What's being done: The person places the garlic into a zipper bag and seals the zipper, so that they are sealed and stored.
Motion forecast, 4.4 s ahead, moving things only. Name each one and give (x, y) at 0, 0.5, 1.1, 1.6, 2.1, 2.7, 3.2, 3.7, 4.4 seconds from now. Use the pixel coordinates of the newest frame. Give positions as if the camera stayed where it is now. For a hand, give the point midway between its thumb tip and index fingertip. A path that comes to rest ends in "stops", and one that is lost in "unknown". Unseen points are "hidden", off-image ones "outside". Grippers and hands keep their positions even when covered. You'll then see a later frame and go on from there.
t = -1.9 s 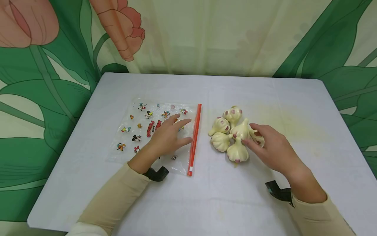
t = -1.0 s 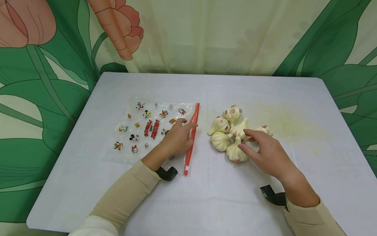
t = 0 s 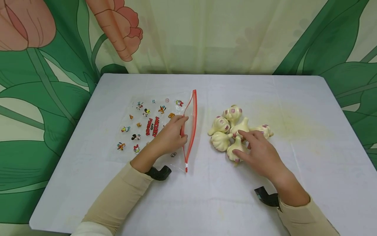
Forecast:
clear cartoon-print zipper bag with red zip: (156, 130) (156, 129) (157, 128) (156, 128) (158, 127) (159, 127) (159, 127) (163, 126) (165, 125)
white garlic bulb with purple marks: (235, 152) (236, 152) (239, 155) (241, 154) (229, 135) (206, 123) (197, 124) (195, 125) (189, 127)
right hand: (240, 143) (240, 147) (246, 150) (250, 149) (242, 134) (218, 121) (208, 121) (204, 123) (197, 127)

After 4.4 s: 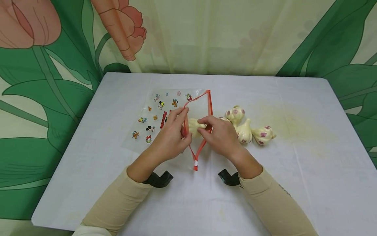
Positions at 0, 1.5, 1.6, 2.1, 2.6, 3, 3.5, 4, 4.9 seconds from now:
white garlic bulb with purple marks: (192, 127) (189, 120) (189, 120) hidden hidden hidden hidden hidden hidden
white garlic bulb with purple marks: (222, 142) (222, 142) (222, 142) (222, 142) (222, 142) (222, 142) (222, 142) (224, 143) (215, 134)
right hand: (200, 127) (194, 121) (192, 120) (196, 119) (219, 121) (233, 129) (235, 135) (235, 139) (229, 135)

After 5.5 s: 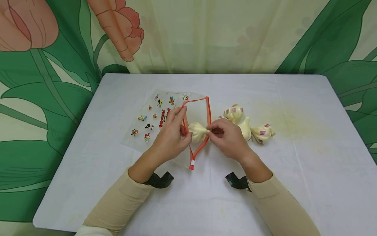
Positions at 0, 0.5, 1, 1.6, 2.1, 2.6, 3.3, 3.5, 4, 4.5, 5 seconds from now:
white garlic bulb with purple marks: (196, 132) (190, 129) (188, 129) (191, 128) hidden hidden hidden hidden hidden hidden hidden
right hand: (210, 133) (203, 133) (197, 130) (195, 127) (194, 125) (192, 126) (191, 128) (192, 128) (207, 128) (235, 118) (246, 115)

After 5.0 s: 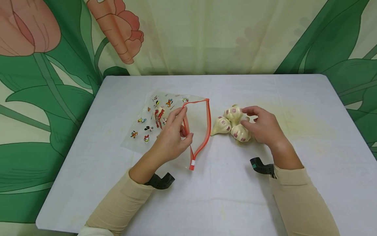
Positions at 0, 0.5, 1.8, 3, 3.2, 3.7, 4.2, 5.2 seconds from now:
white garlic bulb with purple marks: (240, 132) (239, 135) (213, 130) (190, 138) (191, 140) hidden hidden hidden
right hand: (245, 115) (247, 121) (231, 134) (201, 142) (198, 141) (192, 138) stops

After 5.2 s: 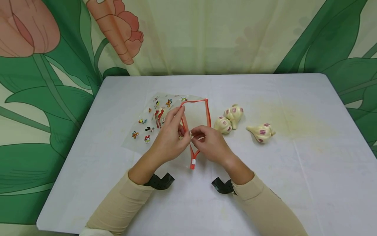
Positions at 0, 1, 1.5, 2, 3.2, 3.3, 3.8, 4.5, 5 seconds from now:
white garlic bulb with purple marks: (223, 125) (223, 125) (223, 125) (223, 125) (225, 121) (227, 119) (228, 117) (215, 118) (202, 119)
right hand: (193, 137) (190, 136) (208, 127) (227, 122) (233, 122) (233, 121) (235, 120) (221, 123) (208, 124)

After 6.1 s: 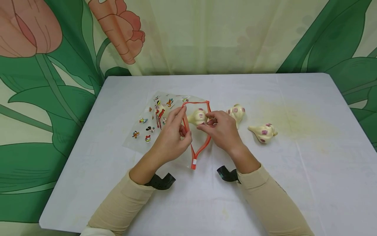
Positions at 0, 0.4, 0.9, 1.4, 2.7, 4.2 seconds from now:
white garlic bulb with purple marks: (199, 117) (197, 118) (194, 129) (191, 131) hidden hidden
right hand: (204, 122) (202, 124) (203, 125) (197, 131) (199, 129) (239, 109)

